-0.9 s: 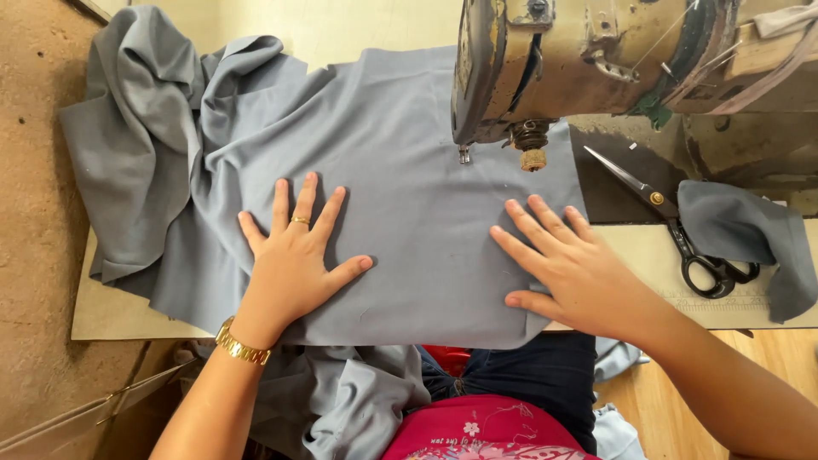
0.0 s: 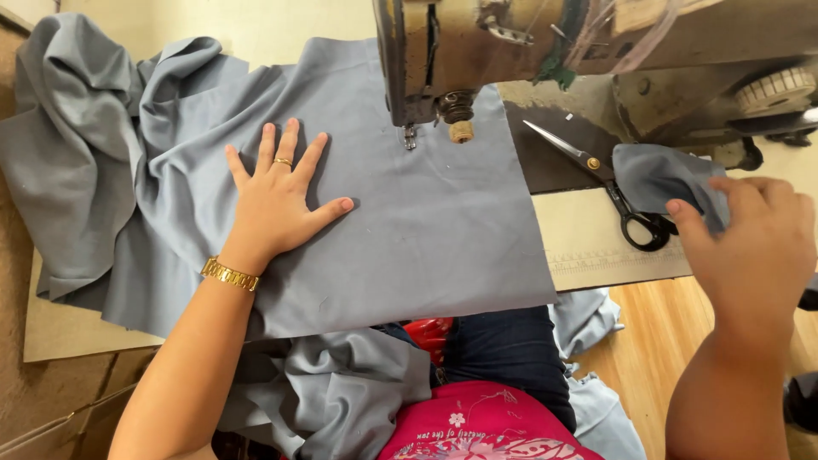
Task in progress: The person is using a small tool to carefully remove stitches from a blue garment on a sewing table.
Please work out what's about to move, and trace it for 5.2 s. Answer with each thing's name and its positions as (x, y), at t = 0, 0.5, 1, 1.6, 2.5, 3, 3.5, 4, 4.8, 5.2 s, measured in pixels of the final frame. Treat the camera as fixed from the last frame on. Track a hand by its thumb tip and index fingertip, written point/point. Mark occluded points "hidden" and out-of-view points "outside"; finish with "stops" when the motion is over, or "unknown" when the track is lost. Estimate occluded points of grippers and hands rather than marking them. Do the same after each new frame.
small blue-gray fabric pocket piece: (684, 188) (613, 234) (438, 207) (427, 210) (412, 213) (411, 222) (409, 220) stops
left hand: (351, 201)/(323, 136) (437, 245)/(444, 200) (398, 188)/(397, 188) (379, 192)/(381, 169) (353, 163)/(355, 164) (359, 162)/(360, 169) (364, 173)/(360, 173) (361, 172)/(360, 171) (334, 195)/(333, 180) (343, 206)/(336, 209)
right hand: (670, 206)/(714, 183) (674, 209)/(647, 184) (517, 220)/(501, 195) (480, 220)/(465, 179) (465, 183)/(481, 168) (380, 162)/(381, 155) (387, 154)/(389, 158) (421, 166)/(422, 163) (394, 194)/(401, 194) (396, 197)/(404, 196)

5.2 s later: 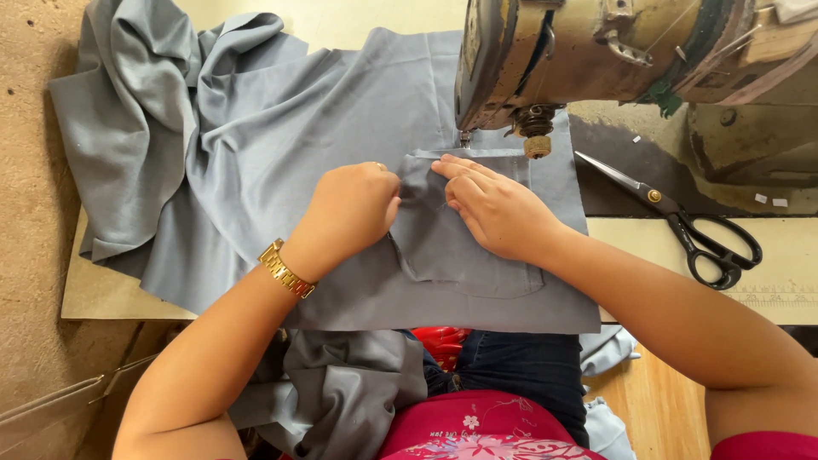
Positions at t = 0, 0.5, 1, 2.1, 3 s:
small blue-gray fabric pocket piece: (463, 222) (461, 222) (460, 221) (474, 220) (398, 225)
left hand: (390, 203)/(382, 204) (361, 217)/(357, 219) (354, 253)/(348, 257) (461, 197)/(430, 163) (387, 182)/(370, 162)
right hand: (450, 201)/(457, 201) (453, 202)/(457, 202) (451, 201)/(458, 201) (523, 281)/(516, 274) (495, 287)/(491, 261)

